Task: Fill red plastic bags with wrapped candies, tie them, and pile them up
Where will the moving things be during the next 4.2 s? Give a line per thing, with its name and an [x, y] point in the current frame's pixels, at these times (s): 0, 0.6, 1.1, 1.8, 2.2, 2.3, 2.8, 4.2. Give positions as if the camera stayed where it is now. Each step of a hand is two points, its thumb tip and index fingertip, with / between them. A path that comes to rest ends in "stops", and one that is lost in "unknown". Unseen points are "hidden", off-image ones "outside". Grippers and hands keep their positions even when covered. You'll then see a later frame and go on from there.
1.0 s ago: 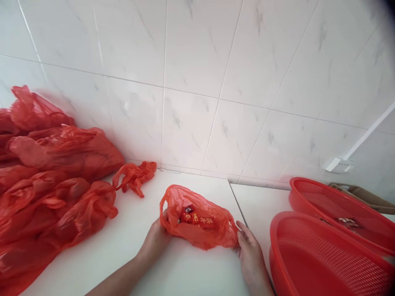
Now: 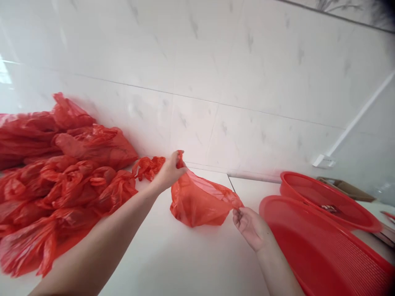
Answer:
red plastic bag with candies: [201, 201] [204, 198] [204, 198] [211, 196] [201, 206] [197, 207] [202, 213] [205, 213]
left hand: [189, 169]/[187, 155] [198, 162]/[203, 156] [191, 201]/[187, 190] [204, 179]/[198, 170] [192, 169]/[193, 173] [195, 170]/[194, 175] [209, 191]/[209, 178] [211, 188]/[208, 193]
right hand: [240, 208]/[241, 206] [245, 190]/[246, 191] [245, 180]/[245, 182] [241, 177]/[241, 177] [242, 177]/[233, 185] [229, 180]/[223, 185] [217, 180]/[214, 188] [216, 191]/[213, 189]

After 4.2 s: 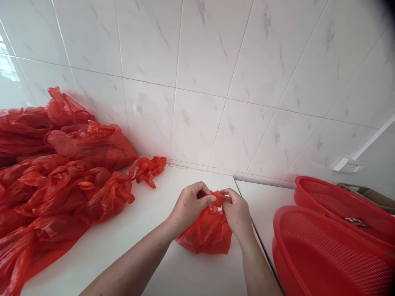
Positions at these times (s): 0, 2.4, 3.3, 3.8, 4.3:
red plastic bag with candies: [207, 229] [138, 163] [79, 190] stops
red plastic bag: [148, 169] hidden [152, 168] [210, 202] [220, 202]
red plastic bag: [144, 170] hidden [148, 170] [192, 200] [146, 164]
left hand: [215, 196]/[211, 202] [126, 166]/[135, 153] [149, 171]/[148, 158] [187, 190]/[189, 192] [153, 171]/[140, 162]
right hand: [220, 198]/[218, 196] [207, 210]/[206, 213] [206, 209]/[205, 214] [222, 208]/[223, 195] [232, 206]/[237, 195]

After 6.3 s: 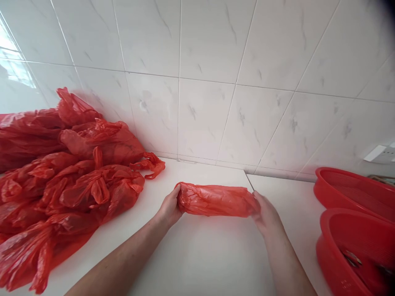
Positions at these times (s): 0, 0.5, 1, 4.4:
red plastic bag: [217, 201] [204, 201] [211, 217] [221, 231]
left hand: [181, 185]/[186, 187] [179, 183]/[184, 184] [216, 225]/[216, 220] [196, 225]/[193, 202]
right hand: [255, 191]/[255, 194] [220, 209]/[216, 209] [229, 236]/[218, 219] [353, 209]/[355, 215]

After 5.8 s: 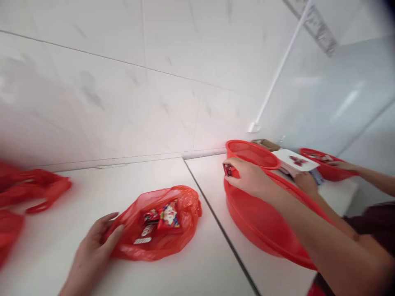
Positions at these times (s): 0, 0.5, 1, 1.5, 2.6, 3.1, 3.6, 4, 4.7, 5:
red plastic bag: [157, 224] [158, 227] [157, 225] [148, 211] hidden [161, 196] [148, 206] [142, 210] [149, 211] [144, 209]
small dark red wrapped candy: [228, 170] [160, 216] [160, 216] hidden hidden hidden hidden hidden hidden hidden
left hand: [122, 225]/[118, 217] [116, 227]/[117, 217] [109, 223]/[111, 211] [72, 201]/[67, 182] [111, 222]/[110, 207] [118, 200]/[118, 197] unknown
right hand: [225, 178]/[221, 171] [196, 203]/[194, 190] [194, 205]/[195, 204] [203, 188]/[205, 184] unknown

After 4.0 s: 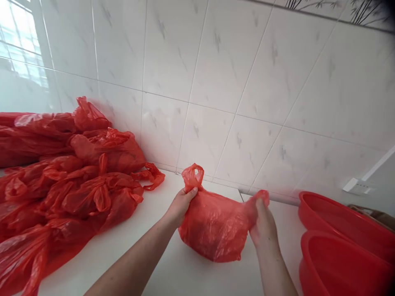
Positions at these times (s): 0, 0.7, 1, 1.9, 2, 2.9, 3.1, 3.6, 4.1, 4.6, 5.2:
red plastic bag: [216, 224] [218, 228] [228, 225] [219, 231] [217, 232] [221, 243] [221, 244] [222, 244] [219, 245] [223, 244] [219, 244]
left hand: [199, 189]/[202, 194] [210, 220]/[207, 220] [215, 220]/[213, 205] [199, 200]/[197, 207] [198, 199]/[197, 206] [217, 213]/[217, 223] [222, 225]/[223, 220] [212, 210]/[216, 216] [215, 218]/[215, 218] [205, 227]/[217, 227] [211, 275]/[211, 224]
right hand: [257, 198]/[248, 197] [224, 223]/[222, 223] unknown

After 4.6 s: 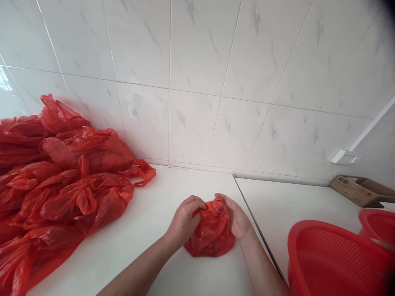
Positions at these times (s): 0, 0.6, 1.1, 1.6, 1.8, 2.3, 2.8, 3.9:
red plastic bag: [210, 230] [207, 231] [195, 216] [74, 184] stops
red plastic bag: [141, 173] [141, 173] [141, 173] [141, 173] [141, 173] [175, 186] [212, 199] [212, 226]
left hand: [196, 215]/[208, 214] [198, 261]/[199, 212] [183, 217]/[195, 210] [94, 184]/[85, 162] [105, 179]/[97, 169] unknown
right hand: [222, 204]/[217, 196] [242, 197]/[234, 198] [228, 203]/[228, 199] [226, 204]/[225, 201] [225, 204]/[224, 201] [226, 202]/[222, 199] [204, 207]/[208, 197] [224, 206]/[225, 207]

